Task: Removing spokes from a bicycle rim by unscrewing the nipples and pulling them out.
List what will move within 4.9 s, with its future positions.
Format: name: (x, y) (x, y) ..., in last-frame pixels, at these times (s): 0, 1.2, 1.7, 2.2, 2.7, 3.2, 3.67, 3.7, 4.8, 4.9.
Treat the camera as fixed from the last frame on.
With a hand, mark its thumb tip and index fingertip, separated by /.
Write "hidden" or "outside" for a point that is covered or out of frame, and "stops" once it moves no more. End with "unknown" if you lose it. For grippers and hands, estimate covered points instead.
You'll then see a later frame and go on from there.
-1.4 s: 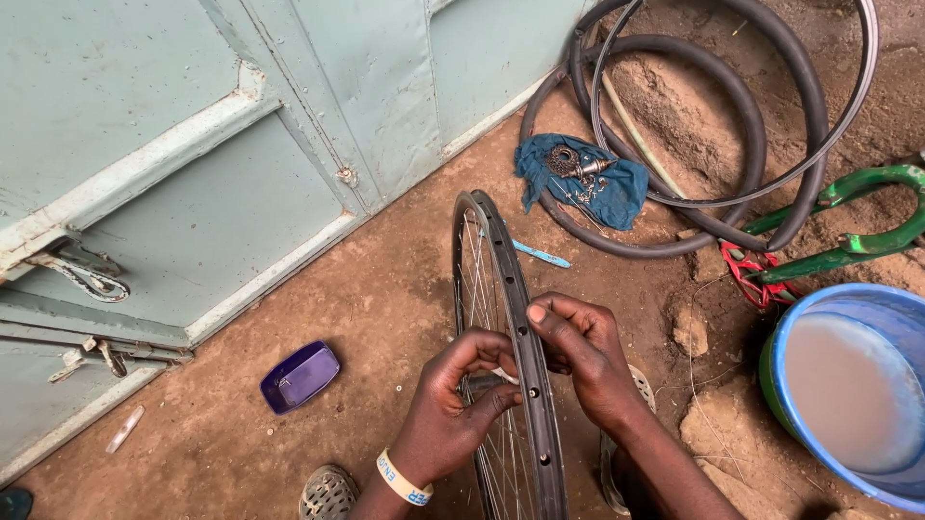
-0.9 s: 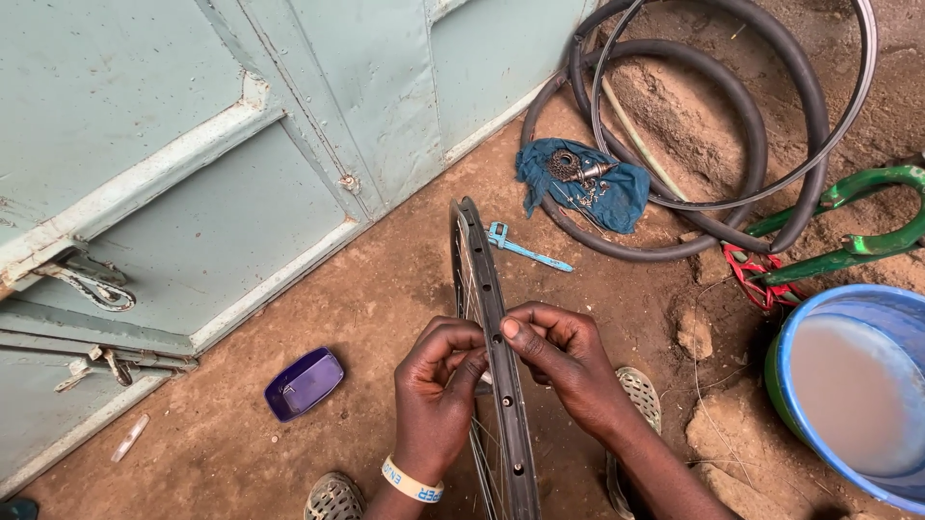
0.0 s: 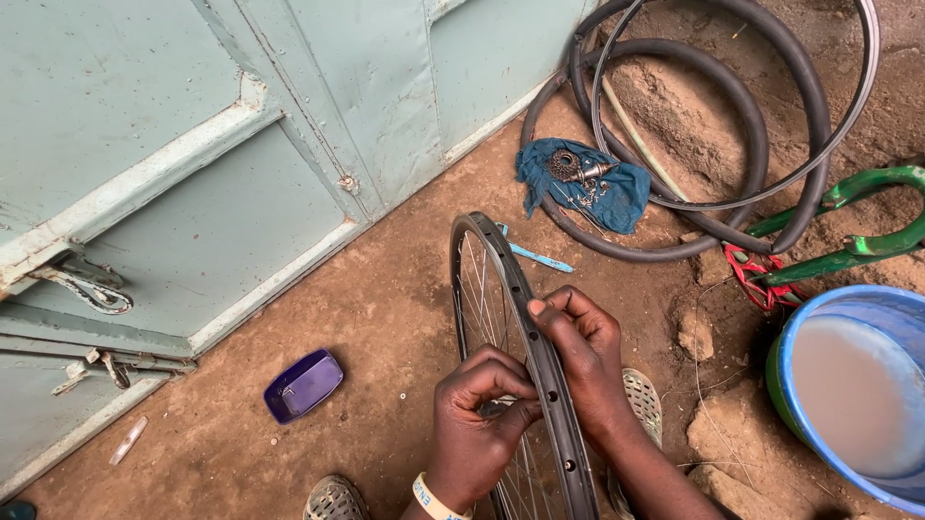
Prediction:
black spoked bicycle wheel rim: (532, 368) (514, 335) (516, 347) (523, 345) (520, 361) (520, 348) (495, 340) (494, 339) (507, 341) (511, 340)
left hand: (548, 400)/(535, 402) (522, 382)/(532, 383) (518, 386)/(512, 384) (528, 384)/(537, 386) (528, 384)/(526, 397) (538, 383)/(528, 379) (503, 348)/(491, 350) (502, 347)/(491, 349) (519, 347)/(514, 334) (516, 346)/(522, 339)
right hand: (536, 304)/(549, 334) (527, 307)/(498, 316) (523, 311)/(498, 309) (530, 312)/(504, 319) (521, 310)/(495, 307) (530, 312)/(502, 302) (507, 303)/(490, 303) (506, 304)/(489, 302) (514, 294)/(502, 294) (519, 292)/(507, 292)

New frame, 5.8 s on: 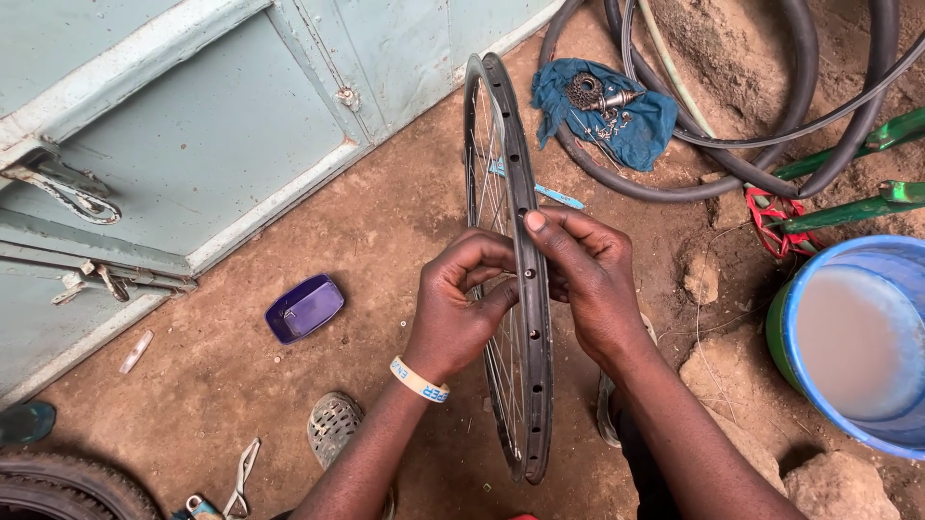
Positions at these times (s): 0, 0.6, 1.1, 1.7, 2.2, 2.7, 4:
black spoked bicycle wheel rim: (520, 269) (525, 267) (520, 269) (528, 270) (536, 266) (522, 272) (513, 290)
left hand: (533, 280)/(523, 267) (532, 281)/(538, 272) (525, 277)/(525, 275) (535, 291)/(544, 287) (542, 325)/(550, 282) (521, 270)/(531, 255) (517, 277)/(530, 273)
right hand: (528, 217)/(514, 218) (533, 217)/(521, 220) (527, 222)/(516, 221) (543, 221)/(533, 221) (556, 217)/(548, 218) (534, 214)/(521, 224) (521, 226)/(516, 245)

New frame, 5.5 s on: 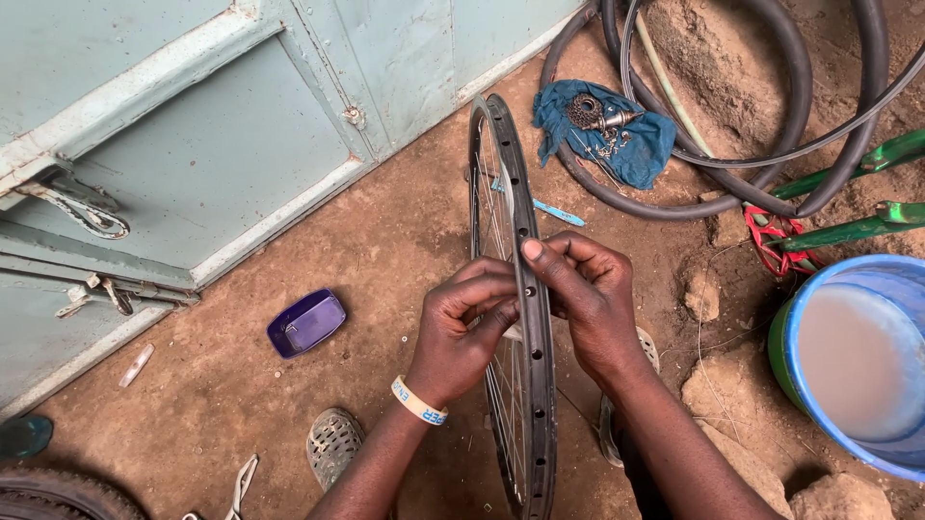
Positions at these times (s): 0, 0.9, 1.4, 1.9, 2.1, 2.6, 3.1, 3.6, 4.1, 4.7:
left hand: (529, 298)/(537, 292) (531, 298)/(516, 293) (527, 295)/(513, 292) (530, 308)/(518, 304) (535, 317)/(541, 307) (540, 329)/(526, 324) (537, 318)/(549, 324) (541, 330)/(536, 321) (534, 323)/(519, 319) (532, 321)/(525, 316)
right hand: (526, 244)/(527, 269) (517, 249)/(520, 275) (513, 248)/(519, 274) (518, 262)/(524, 284) (543, 244)/(541, 282) (522, 248)/(534, 286) (539, 242)/(551, 280) (530, 246)/(548, 284) (530, 244)/(548, 281) (535, 239)/(550, 278)

